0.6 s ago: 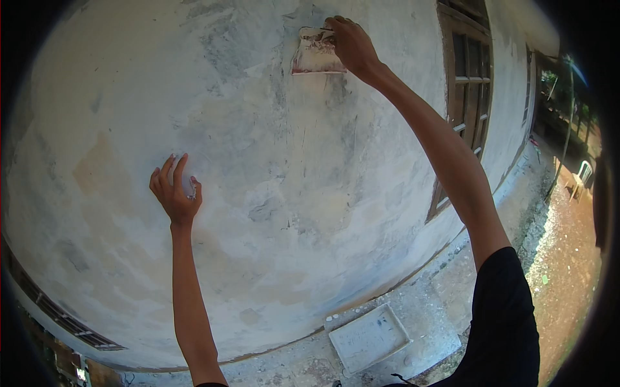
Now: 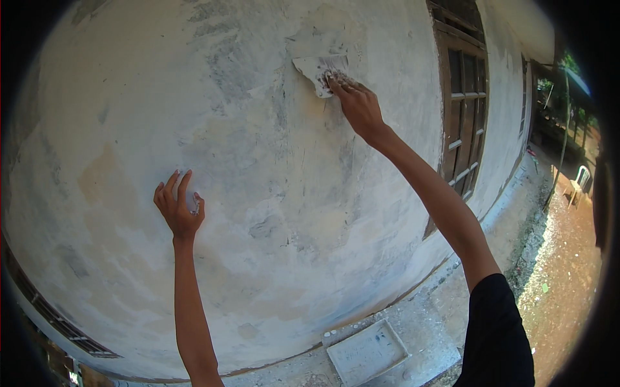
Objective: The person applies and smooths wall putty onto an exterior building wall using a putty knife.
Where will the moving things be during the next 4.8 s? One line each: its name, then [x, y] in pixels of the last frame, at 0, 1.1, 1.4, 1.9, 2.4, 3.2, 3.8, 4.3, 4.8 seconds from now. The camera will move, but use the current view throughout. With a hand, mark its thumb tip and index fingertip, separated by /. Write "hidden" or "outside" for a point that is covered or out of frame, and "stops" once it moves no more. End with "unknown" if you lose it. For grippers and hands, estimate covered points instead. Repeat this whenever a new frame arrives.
wide putty knife: [322, 74] [339, 197] [340, 211] [359, 55] [337, 271] [294, 100] [316, 220] [326, 148] [330, 208]
right hand: [343, 92]/[333, 78] [354, 220]/[346, 207] [361, 208]/[351, 204] [384, 71]/[376, 59] [356, 270]/[347, 269] [322, 120]/[308, 104] [331, 222]/[333, 216] [333, 173]/[325, 159] [344, 229]/[333, 215]

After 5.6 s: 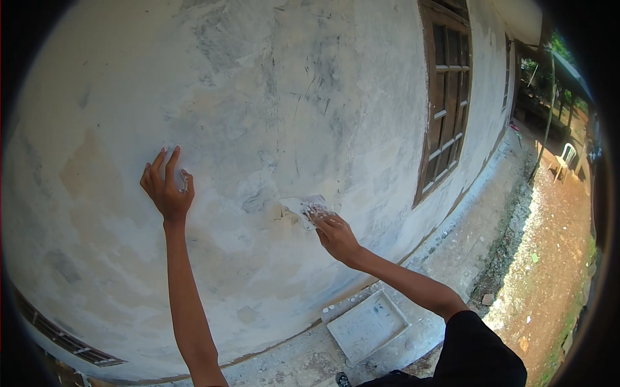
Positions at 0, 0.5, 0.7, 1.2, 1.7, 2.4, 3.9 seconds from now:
wide putty knife: [305, 209] [312, 205] [319, 246] [304, 113] [310, 73] [331, 88] [338, 307]
left hand: [179, 171]/[178, 149] [181, 170]/[178, 147] [180, 171]/[179, 148] [182, 169]/[180, 146] [182, 170]/[180, 147] [181, 170]/[179, 147] [234, 244]/[231, 221]
right hand: [319, 229]/[310, 214] [323, 230]/[312, 216] [329, 251]/[319, 246] [322, 101]/[308, 89] [334, 96]/[323, 77] [351, 76]/[346, 68] [350, 308]/[344, 302]

